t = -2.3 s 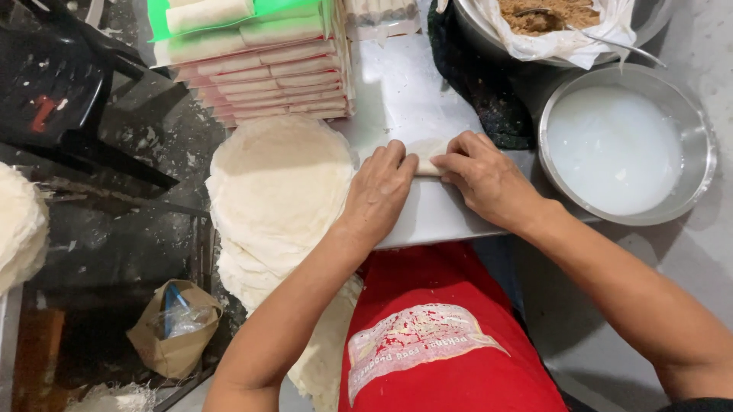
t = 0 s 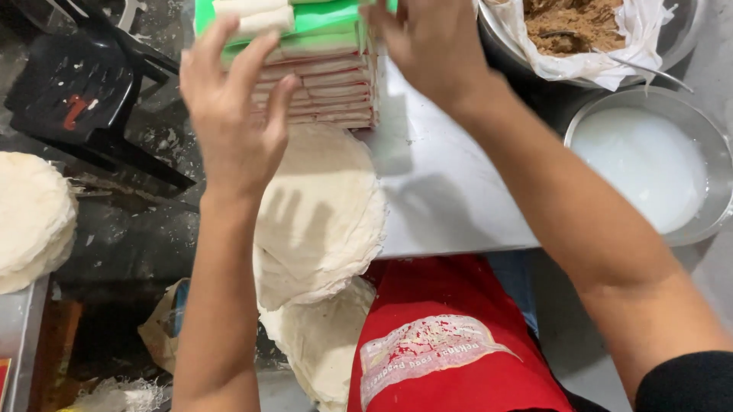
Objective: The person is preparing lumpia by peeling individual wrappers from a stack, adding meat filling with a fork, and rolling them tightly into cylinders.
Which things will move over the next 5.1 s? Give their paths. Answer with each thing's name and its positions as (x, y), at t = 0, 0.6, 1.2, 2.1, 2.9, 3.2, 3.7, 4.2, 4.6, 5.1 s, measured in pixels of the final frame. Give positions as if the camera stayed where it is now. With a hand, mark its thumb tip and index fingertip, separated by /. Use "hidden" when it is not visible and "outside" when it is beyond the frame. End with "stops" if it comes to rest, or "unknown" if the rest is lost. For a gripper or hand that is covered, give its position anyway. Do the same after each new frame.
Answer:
thin lumpia wrapper: (316, 195) (320, 188) (450, 193) (457, 215) (451, 182) (451, 192) (450, 189) (453, 189) (456, 191) (451, 202)
left hand: (296, 76)/(284, 46) (371, 281)/(380, 240) (386, 220)/(388, 197) (420, 231)/(392, 202) (391, 202)/(365, 167) (399, 221)/(377, 180) (406, 234)/(371, 178) (414, 233)/(386, 178) (412, 234)/(394, 184) (407, 209)/(409, 197)

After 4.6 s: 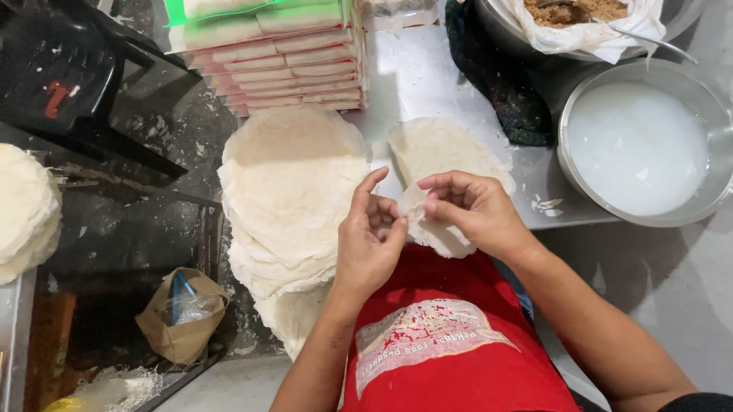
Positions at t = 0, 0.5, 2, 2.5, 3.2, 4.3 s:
thin lumpia wrapper: (447, 177) (441, 189) (435, 208) (426, 201) (432, 189) (439, 174)
left hand: (403, 222)/(384, 171) (398, 197)/(400, 184) (407, 187)/(421, 175) (403, 169)/(409, 170) (354, 167)/(366, 159) (364, 150)/(372, 150)
right hand: (426, 207)/(421, 188) (439, 192)/(429, 184) (432, 195)/(438, 166) (442, 171)/(440, 157) (453, 157)/(456, 155) (483, 138)/(478, 142)

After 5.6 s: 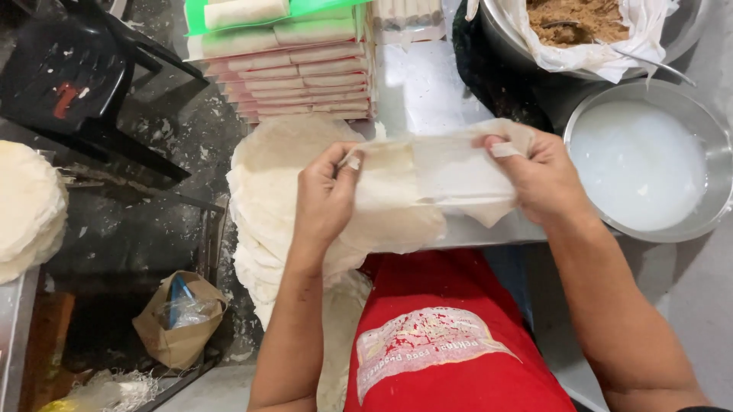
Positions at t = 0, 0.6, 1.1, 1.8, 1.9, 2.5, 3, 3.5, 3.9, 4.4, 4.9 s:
thin lumpia wrapper: (470, 174) (524, 156) (458, 96) (464, 162) (457, 155) (447, 172) (448, 185) (441, 191) (437, 193) (443, 189) (446, 190)
thin lumpia wrapper: (384, 197) (305, 168) (310, 173) (302, 174) stops
left hand: (354, 158)/(370, 153) (255, 144)/(263, 156) (328, 162)/(331, 143) (387, 141)/(411, 122) (377, 119)/(408, 101) (436, 230)/(436, 238) (435, 238)/(453, 242) (445, 248)/(449, 237) (443, 249)/(444, 245) (441, 245)/(441, 248) (438, 241)/(442, 247)
right hand: (489, 142)/(485, 141) (547, 122)/(538, 124) (476, 99)/(488, 48) (497, 116)/(482, 108) (517, 91)/(503, 86) (488, 220)/(470, 216) (563, 204)/(581, 170) (402, 183)/(419, 139) (389, 181)/(407, 138) (596, 61)/(590, 57) unknown

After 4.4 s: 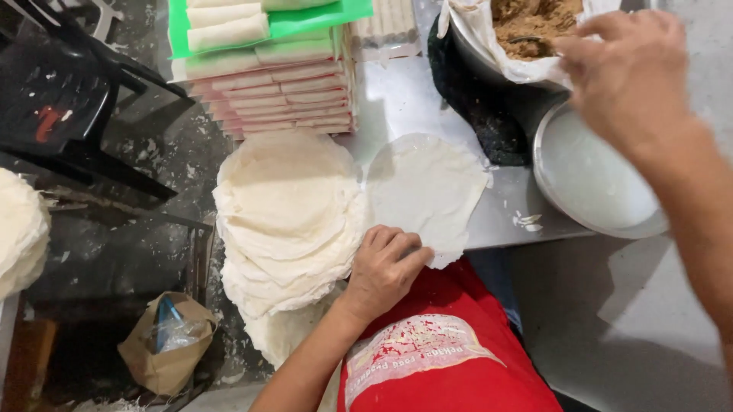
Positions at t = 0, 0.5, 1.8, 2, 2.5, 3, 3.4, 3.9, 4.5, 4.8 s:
metal fork: (590, 59) hidden (488, 230) (499, 227) (601, 23) (579, 74) (488, 225) (470, 233) (470, 221) (521, 122)
left hand: (427, 250)/(427, 254) (423, 246)/(428, 252) (413, 230)/(418, 242) (415, 241)/(417, 251) (415, 255)/(416, 259) (407, 248)/(412, 255) stops

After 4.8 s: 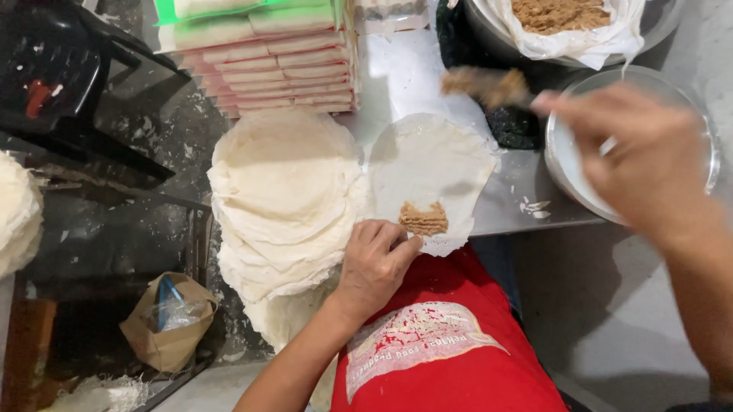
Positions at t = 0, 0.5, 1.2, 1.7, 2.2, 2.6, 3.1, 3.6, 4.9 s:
thin lumpia wrapper: (429, 182) (427, 172) (430, 172) (429, 165) (431, 158) (415, 155) (410, 156) (416, 155) (416, 146)
metal fork: (533, 101) (607, 43) stops
left hand: (411, 235)/(415, 242) (422, 198)/(416, 192) (421, 210)/(418, 204) (420, 185)/(418, 182) (428, 170)/(428, 169) (418, 177)/(431, 174) (381, 171)/(396, 170) (409, 174)/(410, 173) (409, 151)/(406, 155)
right hand: (582, 125)/(541, 96) (475, 147)/(467, 155) (437, 204)/(440, 205) (440, 189)/(442, 184) (470, 168)/(456, 163) (446, 168)/(431, 156) (426, 174)/(414, 175) (425, 174)/(428, 179) (429, 153)/(427, 154)

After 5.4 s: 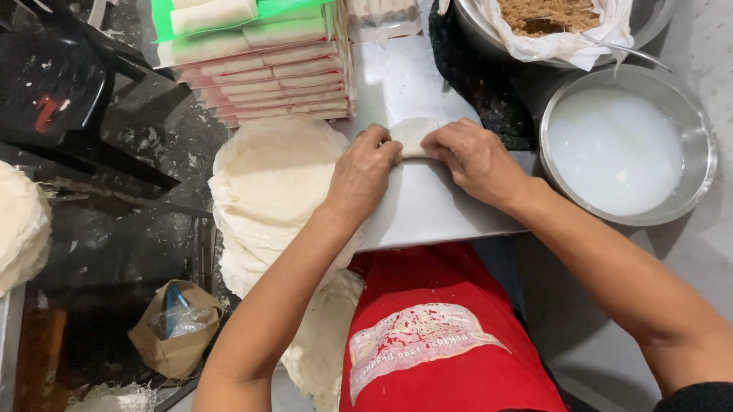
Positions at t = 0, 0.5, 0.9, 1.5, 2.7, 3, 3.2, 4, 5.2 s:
thin lumpia wrapper: (413, 145) (415, 136) (420, 127) (417, 117) (326, 25) outside outside outside hidden
thin lumpia wrapper: (282, 175) (282, 175) (282, 175) (282, 175) (282, 175) (279, 180) (283, 180) (421, 138) (418, 187)
left hand: (398, 156)/(393, 157) (390, 137)/(391, 142) (389, 134)/(394, 137) (405, 105)/(408, 101) (244, 45)/outside (254, 196)/(249, 190) (259, 235)/(246, 236) (369, 159)/(378, 136) (389, 247)/(346, 194)
right hand: (430, 150)/(428, 151) (432, 137)/(429, 136) (436, 124)/(429, 123) (434, 139)/(430, 104) unknown

